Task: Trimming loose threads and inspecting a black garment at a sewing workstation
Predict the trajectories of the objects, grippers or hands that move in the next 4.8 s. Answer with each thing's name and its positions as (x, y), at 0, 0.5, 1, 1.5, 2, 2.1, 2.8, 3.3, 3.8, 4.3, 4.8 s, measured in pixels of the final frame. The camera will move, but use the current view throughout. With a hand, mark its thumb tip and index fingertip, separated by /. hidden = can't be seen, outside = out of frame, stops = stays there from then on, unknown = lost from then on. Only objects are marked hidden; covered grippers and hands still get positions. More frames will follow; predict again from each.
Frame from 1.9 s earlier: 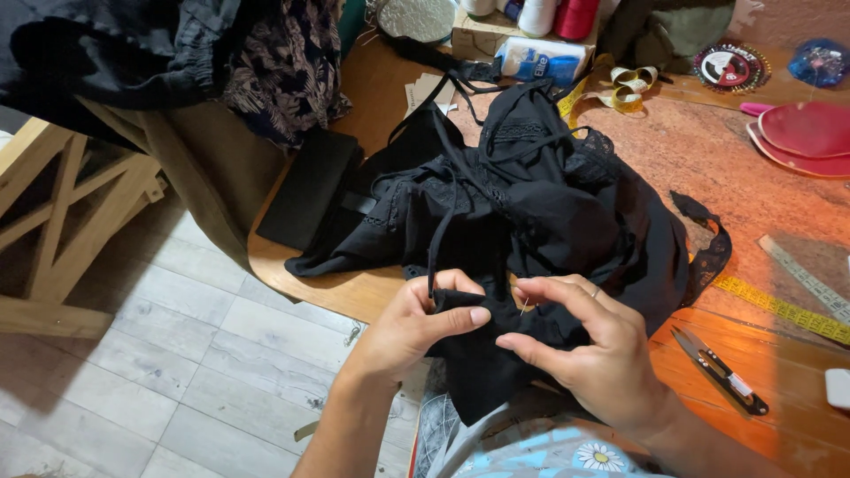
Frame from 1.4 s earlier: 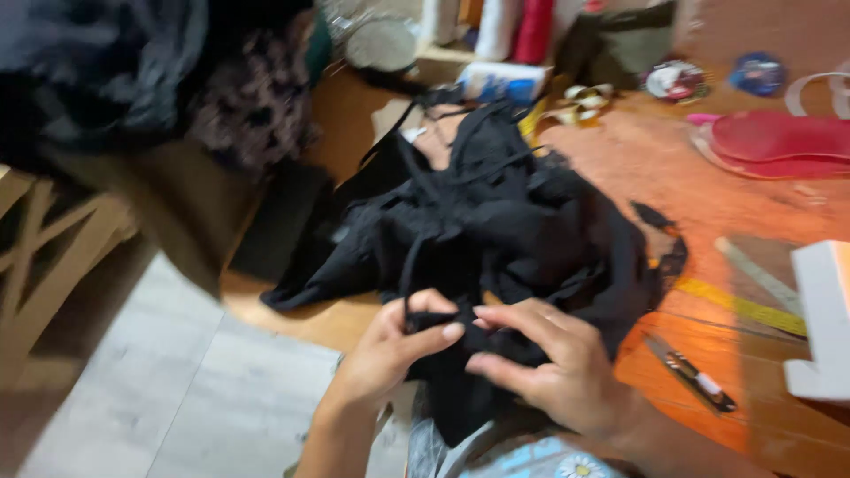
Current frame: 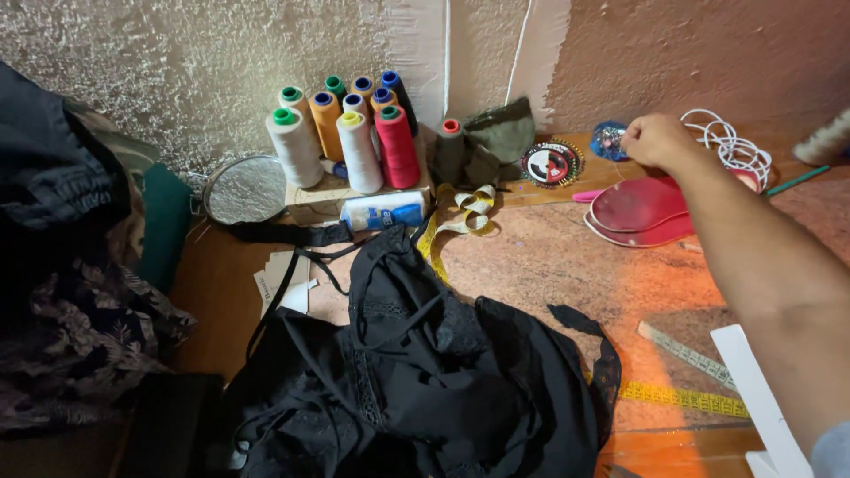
black lace-trimmed garment: hidden (422, 426) (419, 472) outside outside outside outside outside outside outside outside
blue pin container: (611, 141) (587, 132) (528, 291) (515, 286) stops
right hand: (626, 145)/(623, 143) (585, 157)/(588, 145) (537, 281)/(533, 275) (526, 288)/(527, 283) (530, 277)/(530, 275) (532, 274)/(530, 272) outside/(448, 466) outside outside outside outside

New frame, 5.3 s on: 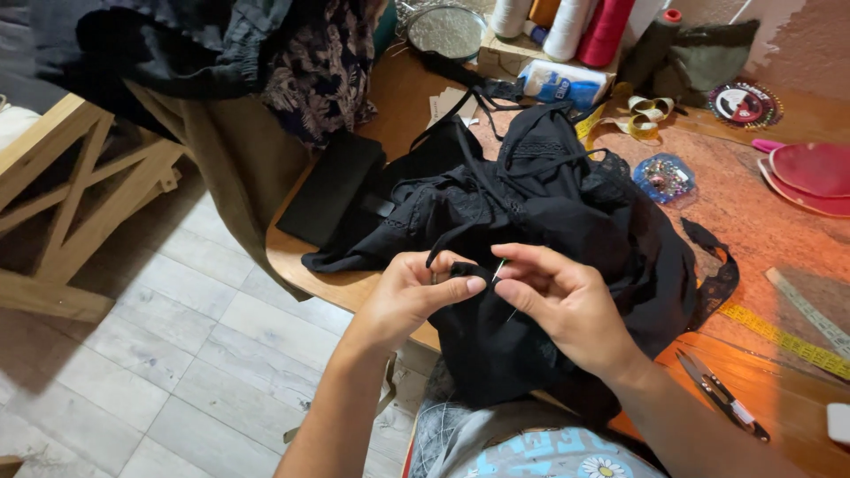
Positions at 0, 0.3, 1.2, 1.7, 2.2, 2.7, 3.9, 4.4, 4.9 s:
black lace-trimmed garment: (525, 242) (521, 245) (550, 245) (546, 248) (537, 253) (524, 255) (527, 245) stops
green-headed sewing pin: (498, 270) (488, 292) (505, 287) (524, 290) (498, 282) (497, 281) (491, 293) (497, 290) (502, 287)
left hand: (489, 283)/(489, 274) (490, 285)/(492, 272) (474, 288)/(473, 286) (498, 287)/(499, 283) (479, 271)/(474, 267) (481, 269)/(471, 267) (485, 273)/(465, 253) (482, 292)/(464, 277) (485, 300)/(465, 299)
right hand: (501, 280)/(499, 250) (501, 282)/(495, 258) (670, 185)/(675, 181) (682, 166)/(690, 178) (702, 141)/(693, 144) (599, 220)/(606, 233) (489, 269)/(481, 261) (488, 256)/(485, 257) (485, 264)/(484, 264)

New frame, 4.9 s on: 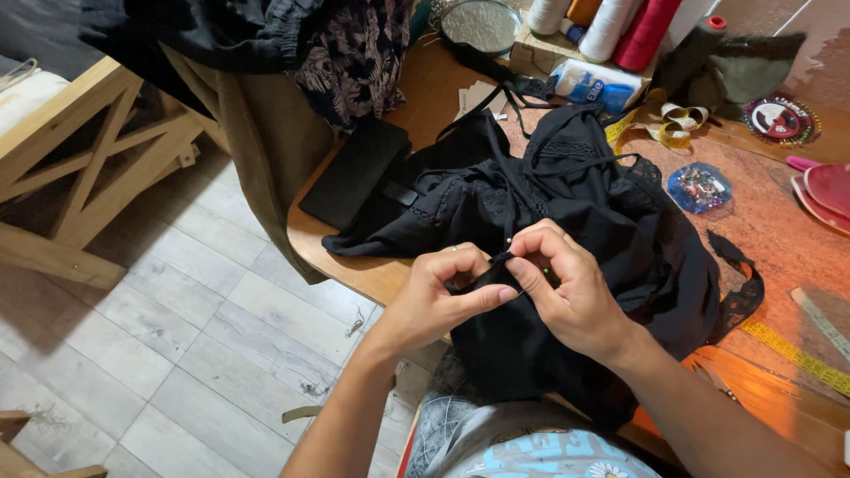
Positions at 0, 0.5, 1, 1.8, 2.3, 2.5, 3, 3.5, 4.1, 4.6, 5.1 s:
green-headed sewing pin: (527, 283) (536, 280) (530, 280) (530, 284) (527, 277) (522, 273) (516, 276) (510, 279) (513, 275) (509, 288) (488, 248)
white-headed sewing pin: (509, 242) (516, 239) (521, 232) (519, 233) (547, 206) (560, 223) (516, 246) (508, 246) (510, 237) (509, 244) (458, 237)
left hand: (509, 294)/(489, 292) (512, 298)/(501, 292) (498, 278)/(481, 275) (482, 284)/(491, 271) (505, 265)/(506, 262) (498, 261)/(498, 260) (494, 258)/(498, 256) (493, 257)/(497, 255) (492, 263)/(495, 256) (493, 266)/(499, 257) (451, 275)/(457, 258)
right hand: (512, 257)/(511, 258) (519, 254)/(518, 254) (522, 249)/(524, 251) (521, 245)/(520, 252) (555, 222)/(534, 220) (559, 229)/(562, 213) (528, 233)/(533, 220) (515, 243)/(520, 235) (519, 232)/(517, 221) (507, 250)/(512, 225) (606, 224)/(579, 200)

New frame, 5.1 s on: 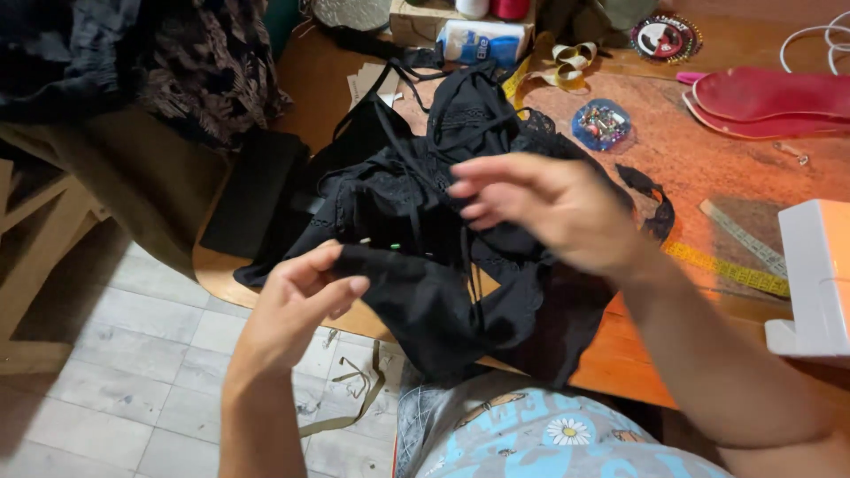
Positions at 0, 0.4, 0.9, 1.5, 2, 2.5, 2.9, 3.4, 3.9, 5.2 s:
black lace-trimmed garment: (449, 232) (462, 228) (469, 226) (530, 205) (494, 216) (494, 220) (466, 226) (474, 232) (474, 225) (516, 139)
green-headed sewing pin: (394, 247) (294, 228) hidden hidden hidden hidden hidden hidden hidden hidden
white-headed sewing pin: (365, 242) (267, 237) (301, 238) hidden hidden hidden hidden hidden hidden hidden
left hand: (363, 286)/(365, 266) (283, 252)/(277, 241) (557, 266)/(549, 242) (648, 250)/(625, 234) (640, 231)/(649, 192) (630, 230)/(626, 216) (624, 223)/(606, 223) (391, 297)/(378, 271) (420, 255)/(403, 259) (297, 136)/(302, 128)
right hand: (488, 202)/(460, 181) (589, 277)/(594, 262) (604, 301)/(622, 291) (737, 266)/(757, 247) (722, 231)/(726, 218) (718, 216)/(683, 207) (635, 231)/(625, 204) (644, 220)/(646, 206) (646, 242)/(641, 222) unknown

